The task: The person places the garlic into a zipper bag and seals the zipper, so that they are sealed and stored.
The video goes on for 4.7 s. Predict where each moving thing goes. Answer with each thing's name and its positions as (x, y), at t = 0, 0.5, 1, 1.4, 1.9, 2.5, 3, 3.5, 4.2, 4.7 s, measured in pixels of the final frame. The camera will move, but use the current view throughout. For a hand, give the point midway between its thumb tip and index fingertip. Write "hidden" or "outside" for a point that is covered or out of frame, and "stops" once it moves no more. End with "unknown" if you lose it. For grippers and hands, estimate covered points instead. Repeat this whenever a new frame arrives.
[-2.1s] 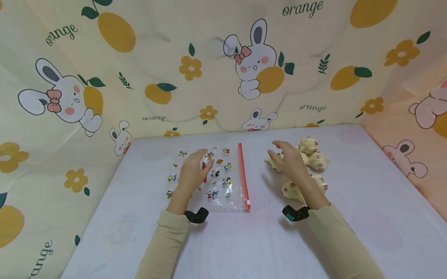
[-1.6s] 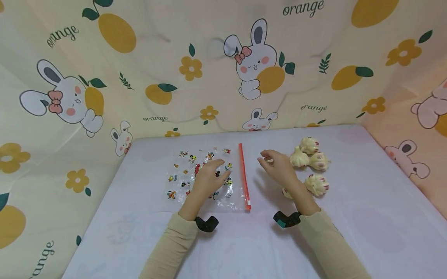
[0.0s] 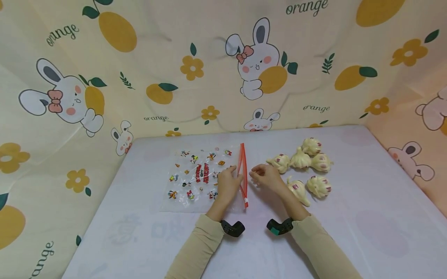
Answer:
clear cartoon-print zipper bag with red zip: (208, 178) (210, 178) (210, 176) (211, 172) (212, 169) (211, 170) (213, 169) stops
left hand: (243, 170) (243, 167) (241, 165) (232, 158) (220, 152) (230, 163) (227, 159) (227, 158) (219, 150) (219, 149)
right hand: (255, 172) (252, 173) (255, 173) (256, 175) (257, 173) (257, 172) (258, 171) (259, 170) (260, 168) (264, 169)

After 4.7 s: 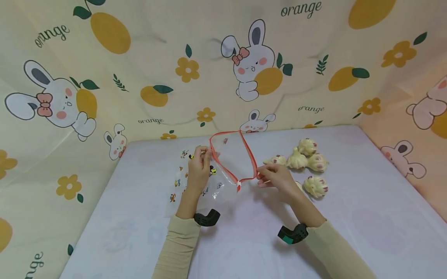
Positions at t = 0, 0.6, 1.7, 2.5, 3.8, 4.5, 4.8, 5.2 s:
garlic bulb with purple marks: (316, 187) (316, 187) (316, 187) (316, 187) (315, 186) (317, 181) (314, 176) (305, 172)
right hand: (261, 170) (280, 164) (312, 169) (323, 179) (323, 186) (324, 181) (322, 177) (315, 173)

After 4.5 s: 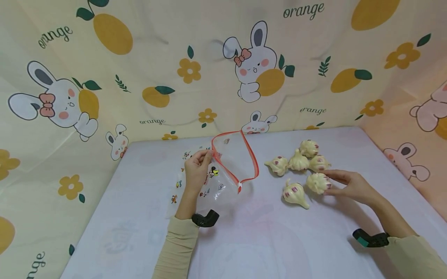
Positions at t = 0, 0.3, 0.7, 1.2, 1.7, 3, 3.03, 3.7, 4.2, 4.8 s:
garlic bulb with purple marks: (318, 183) (316, 178) (307, 174) (298, 170) (288, 168) (256, 161) (255, 161) (248, 164) hidden hidden
right hand: (326, 183) (324, 179) (317, 174) (308, 172) (297, 169) (265, 161) (264, 161) (255, 165) (256, 165) (276, 166)

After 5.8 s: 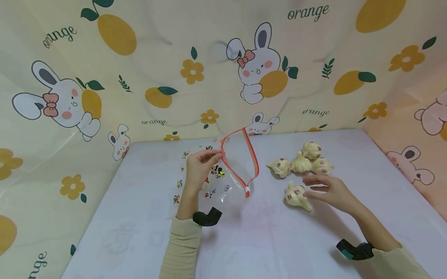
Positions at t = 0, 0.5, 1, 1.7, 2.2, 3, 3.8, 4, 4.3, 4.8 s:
garlic bulb with purple marks: (296, 196) (296, 196) (296, 196) (296, 195) (296, 195) (294, 190) (284, 182) (282, 179) (277, 175) (271, 170)
right hand: (307, 187) (310, 193) (308, 196) (304, 195) (302, 194) (299, 189) (291, 181) (288, 178) (283, 174) (278, 168)

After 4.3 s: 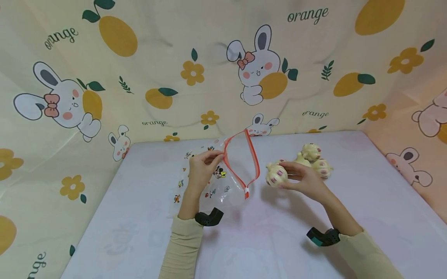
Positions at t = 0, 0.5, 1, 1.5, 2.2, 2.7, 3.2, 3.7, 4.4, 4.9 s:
garlic bulb with purple marks: (277, 176) (271, 171) (266, 167) (257, 165) (249, 172) (217, 188) (216, 188) stops
right hand: (283, 175) (278, 169) (273, 166) (263, 164) (257, 168) (267, 163) (282, 156) (298, 152) (320, 151) (332, 157)

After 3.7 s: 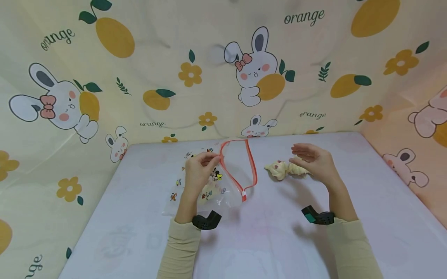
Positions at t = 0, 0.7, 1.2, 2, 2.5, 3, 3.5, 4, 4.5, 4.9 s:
right hand: (295, 153) (317, 152) (329, 158) (327, 164) (325, 166) (324, 167) (325, 167) (328, 168) (332, 171) (333, 172)

